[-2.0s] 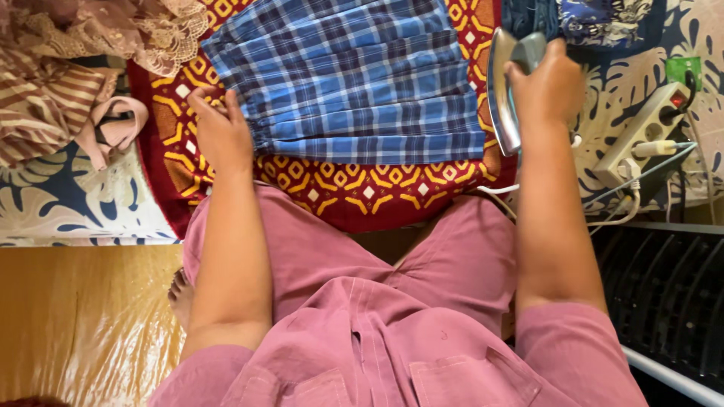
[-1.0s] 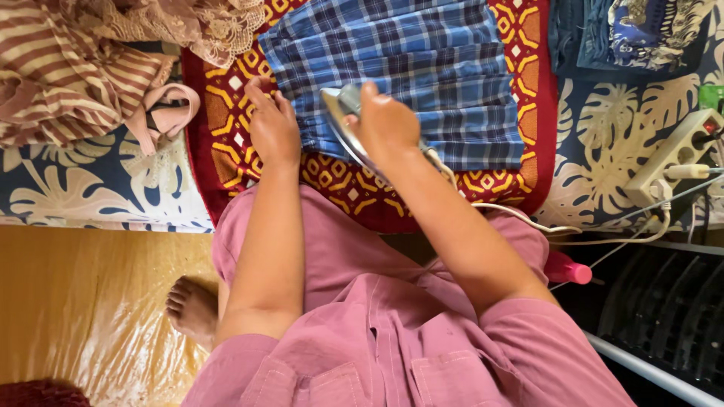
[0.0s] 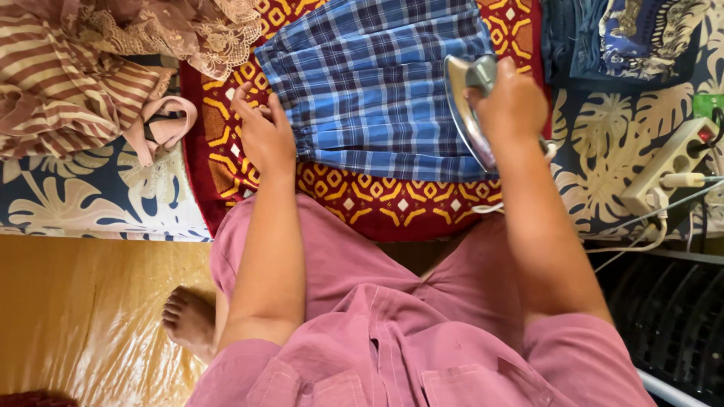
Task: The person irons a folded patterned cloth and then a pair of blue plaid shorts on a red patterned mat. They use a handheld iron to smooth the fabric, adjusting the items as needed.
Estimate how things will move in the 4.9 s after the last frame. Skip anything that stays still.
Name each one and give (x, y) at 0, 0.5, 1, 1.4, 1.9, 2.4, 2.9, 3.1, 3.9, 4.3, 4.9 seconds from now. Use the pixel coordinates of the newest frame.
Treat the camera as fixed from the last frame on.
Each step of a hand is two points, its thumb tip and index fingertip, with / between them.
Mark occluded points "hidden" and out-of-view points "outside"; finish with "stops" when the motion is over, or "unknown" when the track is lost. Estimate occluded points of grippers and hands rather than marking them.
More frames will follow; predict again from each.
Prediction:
grey and teal clothes iron: (477, 113) (365, 108) (396, 98) (458, 87) (398, 158) (426, 145) (491, 132) (515, 130) (435, 110) (457, 98) (519, 79)
blue plaid shorts: (385, 90) (403, 55) (365, 66) (378, 91) (393, 83) (386, 91) (381, 93) (384, 91) (400, 70) (386, 85) (396, 88)
left hand: (274, 98)/(246, 85) (279, 97)/(250, 88) (273, 96)/(253, 98) (282, 95)/(267, 80) (308, 106)/(295, 77) (306, 106)/(292, 77) (301, 104)/(287, 76) (300, 104)/(287, 74) (333, 101)/(315, 71) stops
right hand: (466, 90)/(499, 76) (341, 111)/(359, 80) (377, 96)/(393, 67) (433, 74)/(461, 50) (373, 158)/(388, 133) (407, 146)/(424, 122) (472, 128)/(496, 104) (496, 122)/(522, 102) (411, 115)/(424, 87) (436, 87)/(458, 60) (506, 57)/(534, 26)

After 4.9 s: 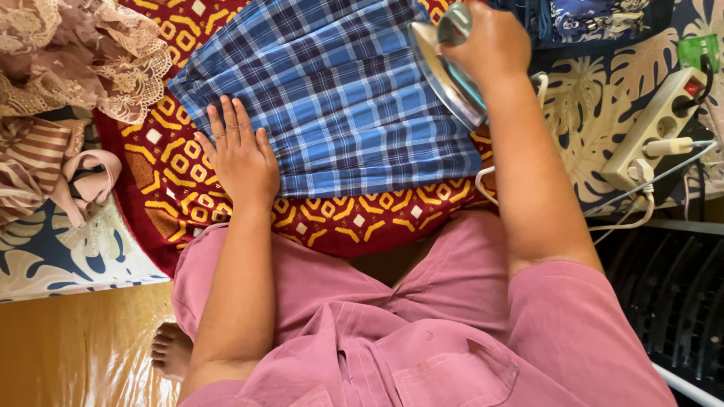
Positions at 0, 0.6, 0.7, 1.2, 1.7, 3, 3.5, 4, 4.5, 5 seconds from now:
grey and teal clothes iron: (458, 70) (496, 96) (473, 110) (498, 124) (559, 124) (545, 122) (482, 158) (490, 153) (539, 142) (429, 174)
blue plaid shorts: (328, 102) (329, 105) (328, 105) (333, 105) (324, 112) (322, 113) (316, 113) stops
left hand: (258, 129)/(234, 101) (266, 128)/(231, 102) (288, 127)/(258, 96) (318, 139)/(294, 109) (411, 169)/(406, 158) (399, 152)/(396, 142) (371, 162)/(359, 163) (365, 159)/(353, 159) (349, 175)/(336, 168) (337, 168)/(325, 166)
right hand: (440, 48)/(464, 11) (480, 79)/(519, 62) (457, 103)/(489, 80) (481, 103)/(513, 87) (472, 136)/(488, 125) (535, 82)/(573, 71) (444, 172)/(472, 142) (451, 156)/(474, 127) (501, 134)/(540, 110) (389, 189)/(406, 156)

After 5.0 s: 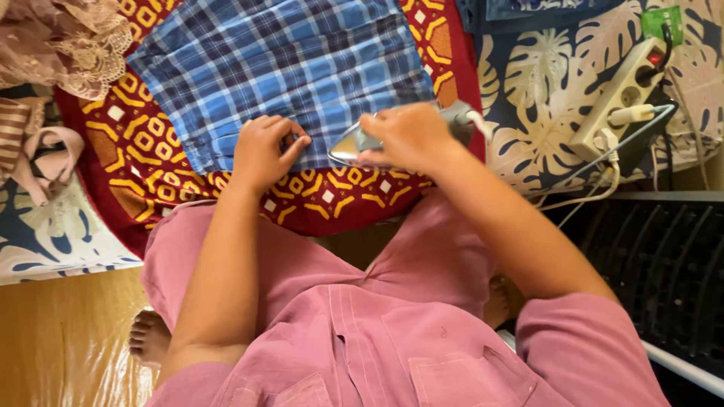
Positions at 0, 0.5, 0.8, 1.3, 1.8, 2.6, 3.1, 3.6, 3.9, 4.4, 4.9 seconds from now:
grey and teal clothes iron: (396, 139) (432, 125) (462, 119) (407, 122) (334, 151) (443, 120) (424, 88) (367, 90) (423, 71) (443, 48) outside
blue plaid shorts: (285, 84) (285, 83) (287, 81) (280, 83) (286, 82) (280, 83) (293, 80) (294, 75) (299, 76) (306, 71) (318, 74)
left hand: (308, 140)/(297, 138) (302, 144)/(284, 139) (262, 131)/(236, 138) (249, 123)/(234, 132) (246, 126)/(231, 137) (237, 121)/(222, 133) (264, 106)/(243, 73) (251, 107)/(228, 77) (250, 108)/(228, 77) (246, 101)/(220, 70) (221, 60)/(195, 34)
right hand: (358, 157)/(375, 124) (395, 136)/(418, 107) (430, 123)/(455, 94) (374, 130)/(401, 96) (303, 166)/(319, 137) (416, 115)/(447, 91) (393, 74)/(429, 48) (334, 83)/(357, 60) (393, 43)/(426, 14) (430, 11)/outside outside

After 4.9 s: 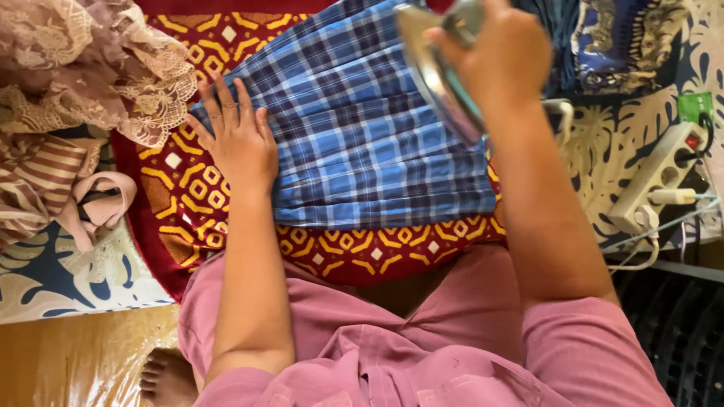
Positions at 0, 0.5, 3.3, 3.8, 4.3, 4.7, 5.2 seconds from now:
grey and teal clothes iron: (455, 70) (348, 98) hidden hidden (476, 27) (312, 95) (289, 119)
blue plaid shorts: (356, 127) (356, 144) (364, 124) (370, 123) (363, 121) (354, 165) (366, 110)
left hand: (259, 109)/(234, 80) (252, 106)/(222, 79) (283, 97)/(259, 71) (284, 99)/(260, 73) (219, 90)/(207, 87) (218, 92)/(211, 93) (224, 92)/(220, 112)
right hand: (430, 40)/(474, 13) (315, 90)/(340, 55) unknown

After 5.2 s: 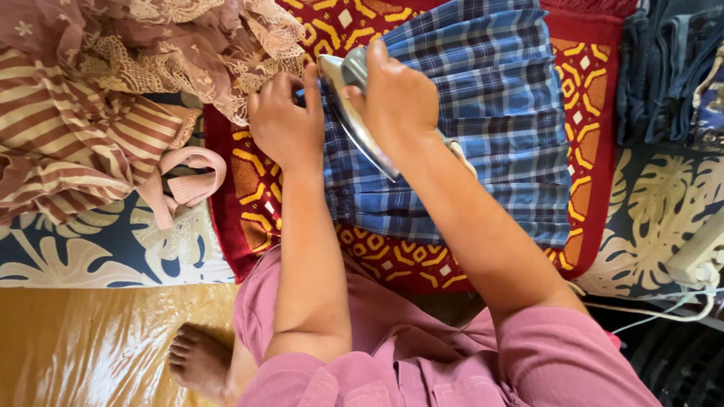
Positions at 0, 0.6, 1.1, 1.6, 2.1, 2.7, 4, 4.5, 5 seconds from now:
grey and teal clothes iron: (368, 113) (421, 94) (472, 78) (509, 67) (372, 116) (401, 104) hidden (520, 120) (486, 147)
blue plaid shorts: (458, 124) (414, 157) (436, 136) (441, 136) (458, 124) (487, 117) (453, 146) (444, 147) (429, 142)
left hand: (307, 69)/(293, 88) (307, 69)/(293, 95) (308, 66)/(293, 96) (299, 69)/(291, 96) (295, 68)/(289, 87) (356, 89)/(323, 35) (367, 90)/(341, 49) (371, 85)/(348, 39) (365, 92)/(339, 51)
right hand: (347, 91)/(378, 62) (406, 61)/(446, 31) (471, 36)/(505, 19) (501, 37)/(539, 15) (354, 92)/(384, 58) (386, 78)/(417, 50) unknown

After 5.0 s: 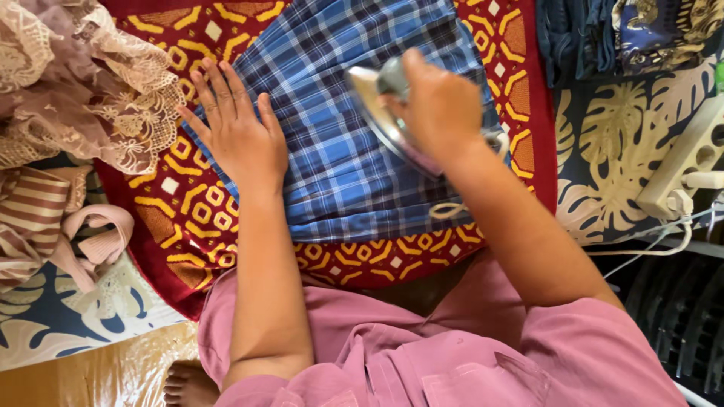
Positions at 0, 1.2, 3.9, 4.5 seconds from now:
grey and teal clothes iron: (402, 116) (556, 144) (583, 139) (583, 139)
blue plaid shorts: (345, 127) (353, 119) outside (372, 80)
left hand: (261, 95)/(221, 62) (219, 122)/(202, 116) outside (240, 139)/(204, 104)
right hand: (380, 97)/(408, 72) (544, 106)/(621, 70) (553, 94)/(590, 53) (319, 224)/(317, 207)

